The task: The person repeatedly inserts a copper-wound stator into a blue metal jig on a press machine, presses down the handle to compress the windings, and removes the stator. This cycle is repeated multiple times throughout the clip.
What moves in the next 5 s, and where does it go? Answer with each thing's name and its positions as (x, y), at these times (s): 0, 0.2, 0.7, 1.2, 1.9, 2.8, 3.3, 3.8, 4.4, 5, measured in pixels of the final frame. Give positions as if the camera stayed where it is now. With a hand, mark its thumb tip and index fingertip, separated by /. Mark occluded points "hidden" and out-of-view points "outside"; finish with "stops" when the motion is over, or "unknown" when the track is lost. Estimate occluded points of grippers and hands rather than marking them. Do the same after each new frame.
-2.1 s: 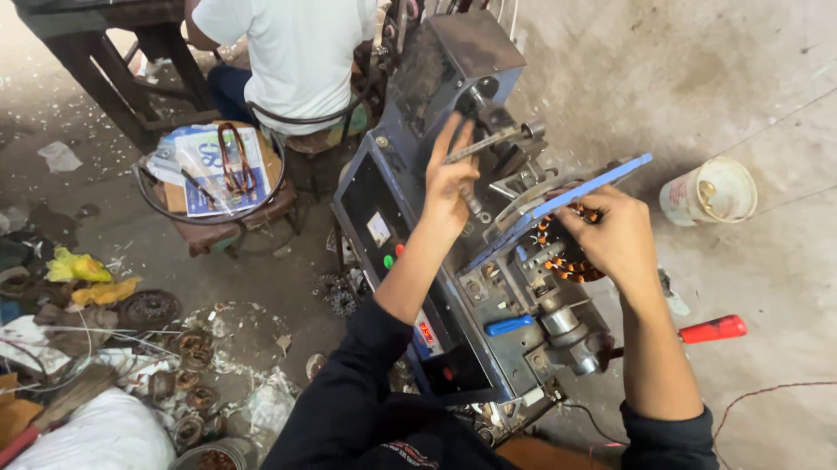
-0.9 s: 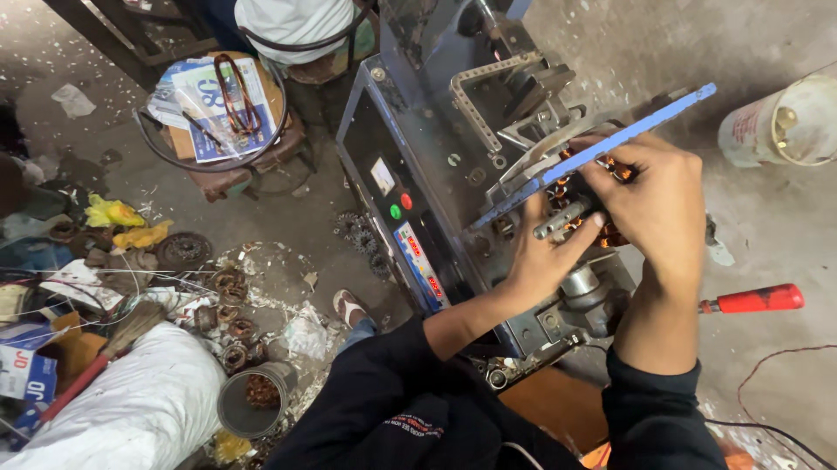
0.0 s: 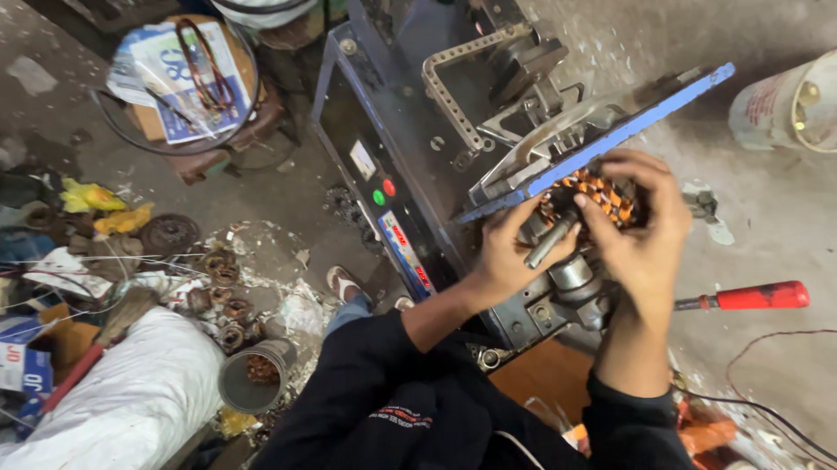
copper-wound stator with steel shaft: (588, 205) (596, 207) (607, 216) (611, 222) (616, 219) (616, 225) (614, 224) (614, 221) (620, 221) (606, 218)
left hand: (574, 231)/(554, 184) (569, 231)/(564, 185) (570, 240)/(567, 193) (573, 241)/(576, 205) (578, 248)/(580, 197) (583, 256)/(588, 210) (580, 254)/(586, 202) (581, 250)/(584, 201) (580, 252)/(581, 204) (570, 243)/(574, 204)
right hand: (576, 195)/(612, 163) (578, 204)/(612, 178) (578, 210)/(627, 194) (591, 221)/(631, 215) (593, 215)/(615, 213) (594, 218)/(640, 206) (595, 214)/(632, 202) (590, 216)/(606, 213) (596, 213)/(614, 219) (577, 209)/(597, 205)

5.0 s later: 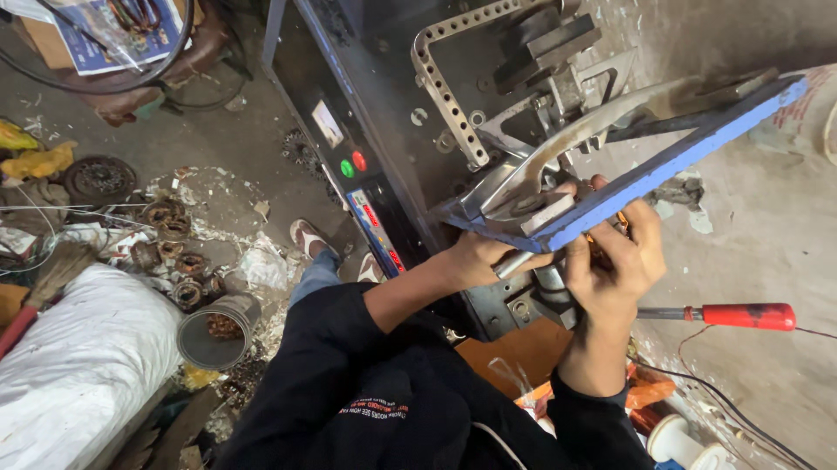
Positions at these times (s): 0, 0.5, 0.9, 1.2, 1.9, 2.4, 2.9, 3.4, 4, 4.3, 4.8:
copper-wound stator with steel shaft: (600, 231) (599, 239) (607, 237) (602, 238) (600, 240) (603, 244) (606, 238) (607, 238) (604, 214) (602, 220) (616, 210)
left hand: (557, 248)/(568, 214) (551, 252)/(566, 222) (556, 253)/(579, 219) (560, 245)/(574, 211) (547, 262)/(560, 207) (553, 266)/(570, 217) (557, 246)/(582, 217) (560, 249)/(578, 203) (557, 236)/(568, 194) (536, 226)/(543, 164) (546, 176)/(601, 136)
right hand: (570, 217)/(593, 217) (577, 212)/(595, 214) (589, 208)/(619, 216) (582, 211)/(618, 205) (569, 230)/(650, 198) (580, 222)/(637, 210) (580, 220)/(651, 200) (582, 219)/(648, 201) (577, 200)/(593, 187) (600, 208)/(623, 188) (605, 208)/(625, 179)

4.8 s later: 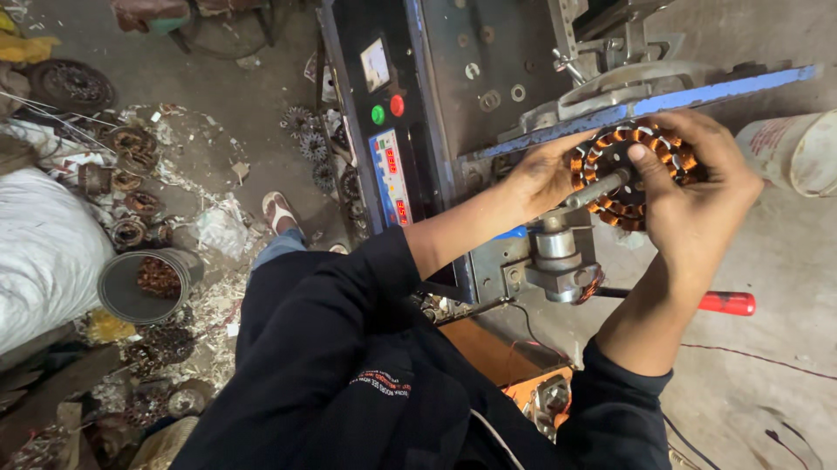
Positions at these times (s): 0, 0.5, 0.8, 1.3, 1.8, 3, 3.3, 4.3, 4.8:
copper-wound stator with steel shaft: (629, 174) (627, 166) (629, 168) (622, 173) (622, 169) (620, 164) (615, 166) (606, 157) (617, 152)
left hand: (570, 143)/(615, 131) (567, 132)/(598, 127) (568, 137)/(593, 126) (572, 139)/(594, 136) (386, 135)/(363, 112) (560, 149)/(581, 137) (571, 136)/(600, 116) (588, 131)/(598, 115) (577, 134)/(617, 111)
right hand: (634, 148)/(662, 116) (630, 132)/(659, 106) (637, 130)/(655, 93) (633, 134)/(650, 100) (633, 132)/(635, 116) (632, 139)/(647, 100) (630, 138)/(648, 89) (627, 132)/(648, 87) (625, 118)/(645, 69)

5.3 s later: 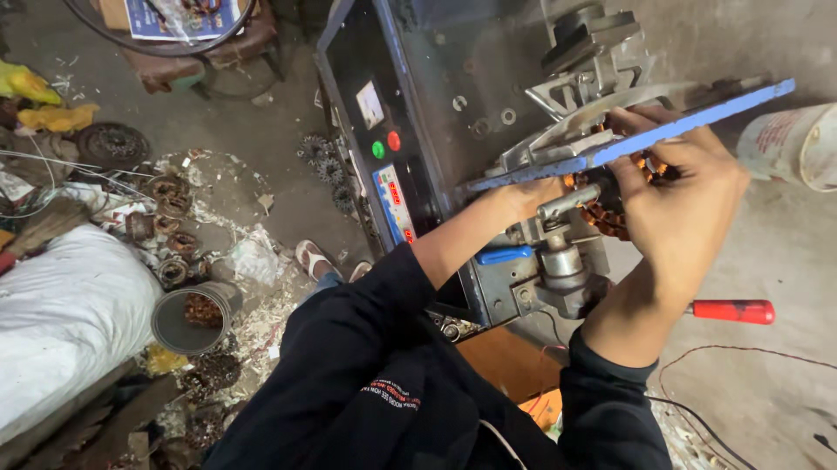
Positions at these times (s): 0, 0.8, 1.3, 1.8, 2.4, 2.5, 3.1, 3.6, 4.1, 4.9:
left hand: (568, 160)/(593, 128) (573, 147)/(594, 124) (592, 160)/(605, 134) (579, 149)/(599, 128) (579, 155)/(600, 135) (572, 156)/(598, 133) (581, 155)/(605, 134) (580, 148)/(595, 132) (556, 157)/(600, 131) (557, 159)/(592, 124)

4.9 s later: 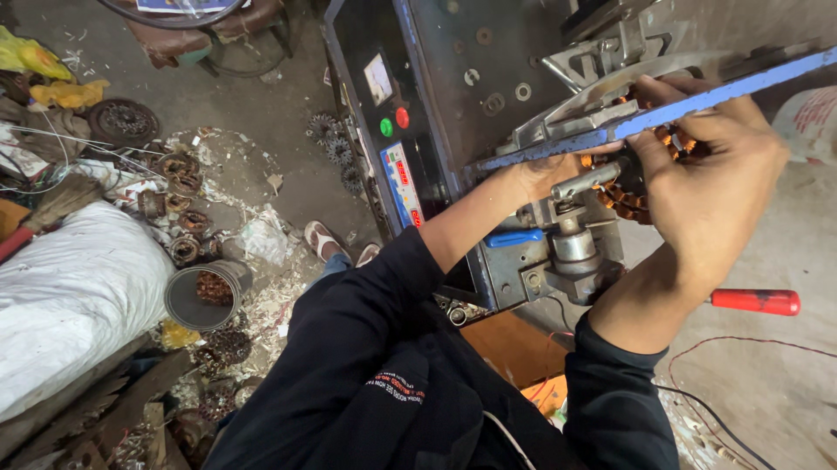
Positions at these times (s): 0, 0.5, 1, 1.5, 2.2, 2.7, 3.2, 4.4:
left hand: (573, 138)/(613, 100) (585, 136)/(614, 102) (585, 142)/(627, 108) (578, 139)/(627, 106) (605, 139)/(626, 106) (586, 136)/(613, 105) (583, 138)/(616, 106) (555, 147)/(620, 116)

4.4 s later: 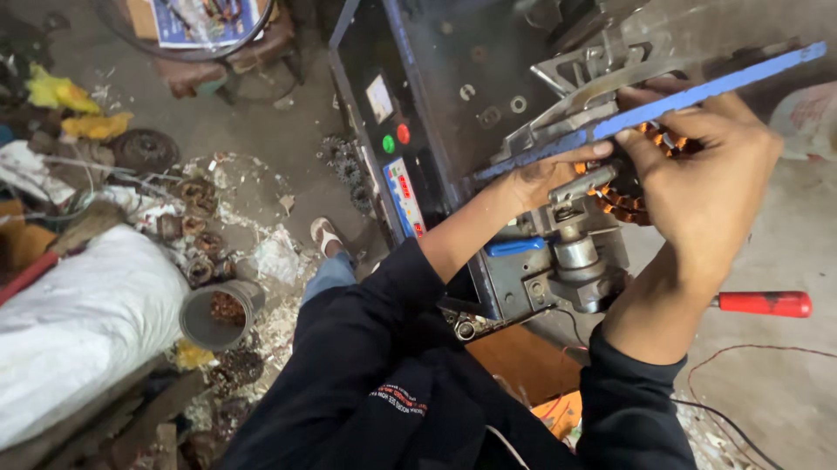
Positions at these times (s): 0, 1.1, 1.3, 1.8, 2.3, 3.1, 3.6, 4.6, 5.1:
copper-wound stator with steel shaft: (628, 170) (631, 175) (631, 172) (620, 156) (615, 159) (602, 168) (599, 167) (618, 188) (623, 199)
left hand: (553, 155)/(619, 122) (553, 156)/(599, 122) (582, 146)/(606, 140) (452, 151)/(483, 132) outside (521, 208)/(527, 186) (590, 205)/(570, 142) (575, 221)/(586, 179) (576, 217)/(592, 187)
right hand: (628, 138)/(636, 90) (631, 136)/(633, 94) (627, 136)/(630, 90) (614, 130)/(618, 89) (611, 129)/(619, 91) (598, 137)/(608, 97) (604, 139)/(616, 98) (589, 195)/(665, 187) (606, 195)/(656, 189)

